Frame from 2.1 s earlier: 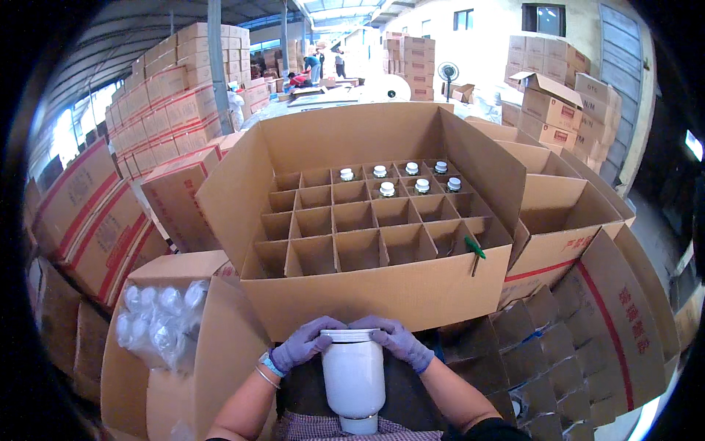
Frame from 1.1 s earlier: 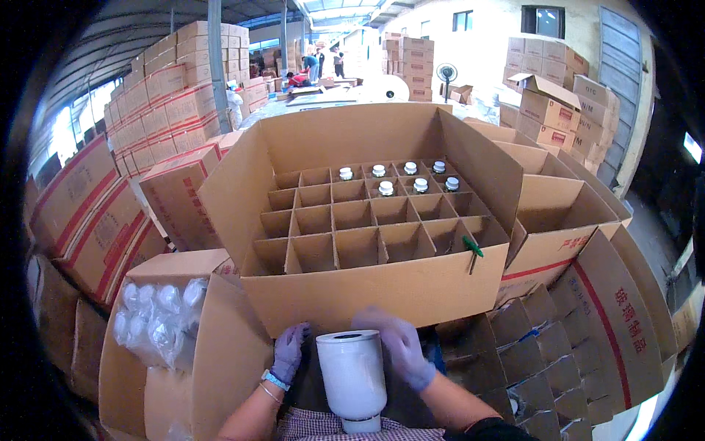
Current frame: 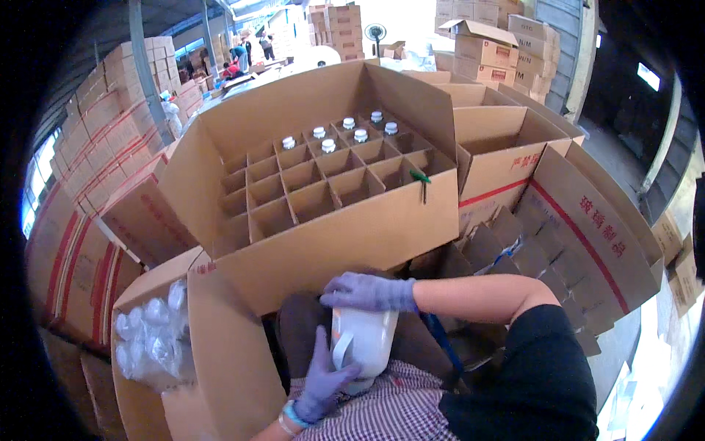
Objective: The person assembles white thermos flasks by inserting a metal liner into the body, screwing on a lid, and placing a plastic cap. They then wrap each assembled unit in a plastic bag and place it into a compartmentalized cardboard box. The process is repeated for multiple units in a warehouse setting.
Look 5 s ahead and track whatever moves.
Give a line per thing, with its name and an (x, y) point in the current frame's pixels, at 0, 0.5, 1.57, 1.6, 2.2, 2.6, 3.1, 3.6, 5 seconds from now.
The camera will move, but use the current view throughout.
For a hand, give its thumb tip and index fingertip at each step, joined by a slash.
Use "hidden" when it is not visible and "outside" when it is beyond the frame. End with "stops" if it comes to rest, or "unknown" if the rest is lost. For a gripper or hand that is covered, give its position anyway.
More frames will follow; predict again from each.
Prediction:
white thermos flask: (363, 340) (353, 331) (364, 365) (364, 366) (364, 338) (362, 352) (367, 336) (338, 325) (338, 325)
white round thermos base with black center: (366, 302) (353, 296) (372, 357) (373, 358) (368, 312) (368, 344) (371, 306) (323, 284) (323, 284)
green T-handle wrench: (422, 181) (422, 181) (391, 336) (391, 336) (368, 283) (392, 313) (362, 283) (419, 161) (407, 183)
clear plastic bag: (165, 355) (165, 355) (165, 355) (165, 355) (165, 355) (165, 355) (165, 355) (165, 355) (275, 237)
left hand: (362, 374)/(337, 329) (343, 355)/(327, 326) (332, 357)/(348, 338) (333, 357)/(349, 338) (354, 379)/(332, 338) (329, 370)/(342, 333) (354, 373)/(335, 333) (203, 323)/(174, 308) (232, 255)/(215, 245)
right hand: (337, 318)/(318, 307) (334, 236)/(336, 224) (405, 342)/(394, 341) (405, 344)/(393, 344) (374, 291)/(363, 285) (393, 323)/(380, 327) (371, 299)/(372, 289) (420, 164)/(424, 157) (295, 226)/(293, 210)

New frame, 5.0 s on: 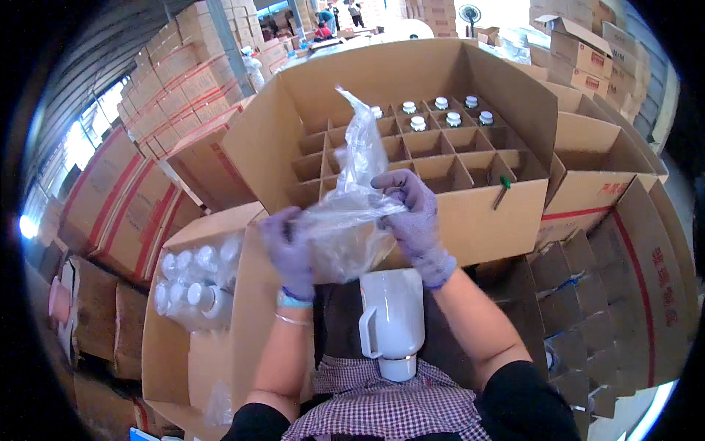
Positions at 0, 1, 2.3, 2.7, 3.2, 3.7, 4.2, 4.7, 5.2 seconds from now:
white thermos flask: (393, 320) (433, 298) hidden hidden hidden (542, 319) stops
clear plastic bag: (350, 209) (391, 255) hidden hidden hidden hidden hidden hidden hidden
white thermos flask: (214, 302) hidden (212, 300) (196, 308) (219, 302) (208, 300) (197, 303) (395, 373) (419, 340)
white plastic cup cap: (198, 294) hidden (197, 288) (181, 296) (206, 292) (194, 288) (181, 287) (367, 402) (308, 172)
left hand: (300, 222)/(284, 208) (417, 327)/(422, 314) (208, 289)/(187, 282) (206, 291)/(184, 278) (218, 294)/(199, 289) (207, 294)/(193, 280) (192, 298)/(176, 275) (350, 419)/(377, 361) (320, 183)/(293, 154)
right hand: (375, 208)/(376, 190) (433, 362)/(468, 325) (555, 270)/(570, 260) (498, 253)/(507, 238) (517, 289)/(525, 280) (477, 268)/(483, 252) (467, 276)/(473, 257) (382, 358)/(366, 301) (466, 326)/(471, 294)

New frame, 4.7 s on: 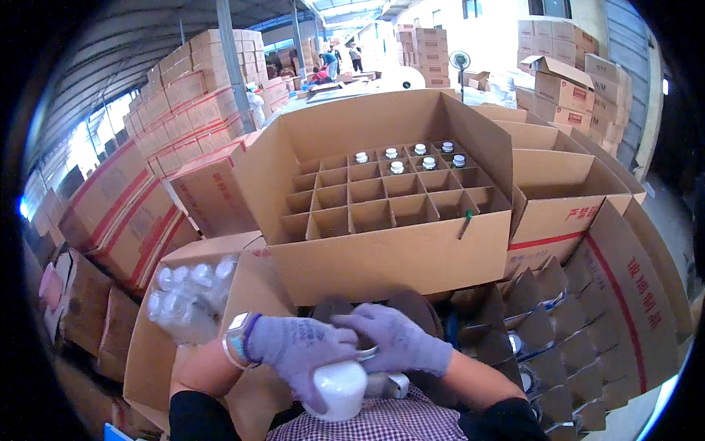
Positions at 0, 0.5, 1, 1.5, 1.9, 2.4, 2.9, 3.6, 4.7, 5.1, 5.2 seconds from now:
white thermos flask: (369, 380) (396, 356) (413, 310) (378, 289) (432, 290) (463, 305) (468, 295) (392, 340) (323, 333) (323, 347) (317, 343)
white plastic cup cap: (337, 390) (307, 205) stops
white round thermos base with black center: hidden (350, 364) (369, 307) (312, 291) (368, 251) (380, 209) stops
silver thermos liner with white stopper: (397, 169) (397, 169) (397, 169) (397, 169) (397, 169) (397, 169) (401, 150) (344, 371) (335, 326) (334, 344) (338, 329)
left hand: (321, 407)/(350, 359) (317, 216)/(295, 189) (377, 345)/(374, 262) (315, 289)/(325, 252) (374, 235)/(374, 212) (409, 175)/(395, 151) (396, 146)/(385, 127) (333, 371)/(325, 317) (314, 340)/(321, 312) (321, 344)/(329, 319) (323, 345)/(331, 320)
right hand: (356, 360)/(344, 308) (436, 342)/(442, 314) (452, 316)/(461, 299) (441, 302)/(448, 260) (476, 316)/(488, 288) (505, 320)/(517, 300) (524, 302)/(524, 288) (419, 296)/(418, 283) (343, 341)/(361, 280) (333, 359)/(339, 303) (334, 345)/(346, 295)

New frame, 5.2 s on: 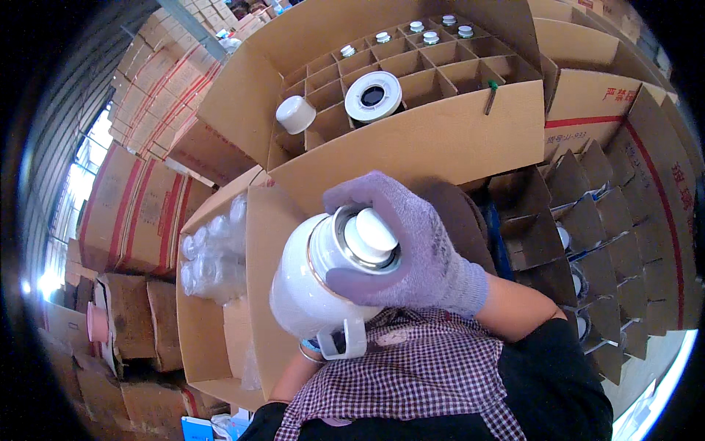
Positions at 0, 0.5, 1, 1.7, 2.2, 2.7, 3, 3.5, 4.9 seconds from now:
white thermos flask: (327, 276) (323, 276) (316, 256) (345, 265) (314, 222) (392, 250) (380, 232) stops
white plastic cup cap: (295, 115) (295, 115) (296, 117) (413, 245) (403, 221) (404, 296) (389, 286) (389, 286) hidden
white round thermos base with black center: (373, 97) (373, 97) (373, 97) (373, 97) (373, 97) (373, 97) (340, 78) (321, 153) (378, 209)
silver thermos liner with white stopper: (355, 248) (354, 279) (354, 238) (312, 284) (351, 262) (384, 242) hidden hidden hidden
left hand: (340, 273)/(346, 238) (309, 271)/(314, 243) (273, 281)/(287, 267) (309, 312)/(291, 310) (272, 261)/(265, 243) (373, 273)/(375, 251) (357, 198)/(328, 155) (336, 192)/(330, 165) (382, 242)/(387, 217)
right hand: (336, 281)/(337, 209) (321, 308)/(278, 263) (312, 122)/(285, 109) (390, 200)/(383, 242) (414, 214)/(411, 184) (392, 92)/(407, 81) (345, 98)/(345, 73) (332, 136)/(332, 110) (402, 196)/(387, 211)

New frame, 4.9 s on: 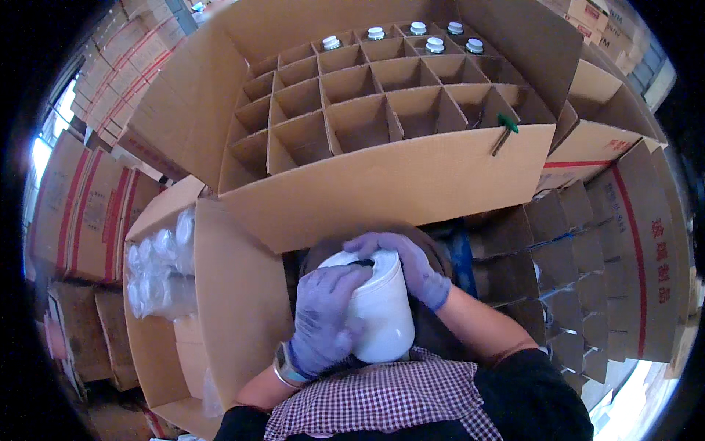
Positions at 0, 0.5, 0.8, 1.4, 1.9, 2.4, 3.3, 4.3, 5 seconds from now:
green T-handle wrench: (507, 128) (507, 128) (507, 128) (507, 128) (507, 128) (507, 128) (450, 353) (507, 66) (515, 127)
white thermos flask: (374, 311) (372, 304) (363, 401) (398, 336) (394, 329) (397, 329) (396, 355) (371, 299) (375, 301)
white plastic cup cap: hidden (387, 361) (387, 366) (388, 375) (375, 374) hidden hidden (379, 353) (386, 352)
white round thermos base with black center: (358, 262) (360, 246) (355, 349) (408, 292) (404, 279) (412, 295) (412, 344) (361, 245) (368, 242)
left hand: (370, 317)/(367, 272) (331, 240)/(326, 226) (360, 296)/(360, 265) (380, 334)/(371, 292) (369, 344)/(362, 298) (366, 346)/(359, 298) (365, 333)/(392, 305) (362, 324)/(343, 282) (144, 221)/(151, 221)
right hand: (383, 241)/(364, 256) (393, 268)/(373, 254) (375, 414)/(322, 398) (363, 314)/(348, 283) (369, 299)/(355, 255) (402, 218)/(409, 197) (448, 368)/(433, 373) (498, 91)/(498, 89) (519, 112)/(523, 87)

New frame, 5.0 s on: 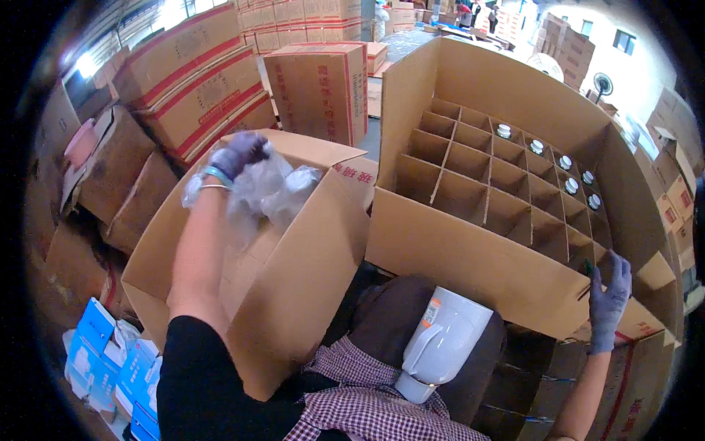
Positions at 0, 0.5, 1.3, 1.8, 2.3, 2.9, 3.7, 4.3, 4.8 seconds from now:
white thermos flask: (445, 340) (445, 340) (445, 340) (445, 340) (423, 348) (469, 352) outside hidden hidden
white plastic cup cap: (414, 387) (414, 387) (414, 387) (414, 387) (416, 394) (437, 385) outside hidden hidden
clear plastic bag: (264, 176) (485, 128) (507, 202) (491, 232) (467, 268) (465, 313) outside hidden hidden
right hand: (598, 267)/(609, 252) (443, 258)/(495, 223) (527, 266)/(534, 258) (475, 293)/(476, 283) (456, 351)/(463, 345) (417, 411)/(470, 376) outside outside (548, 407)/(553, 402)

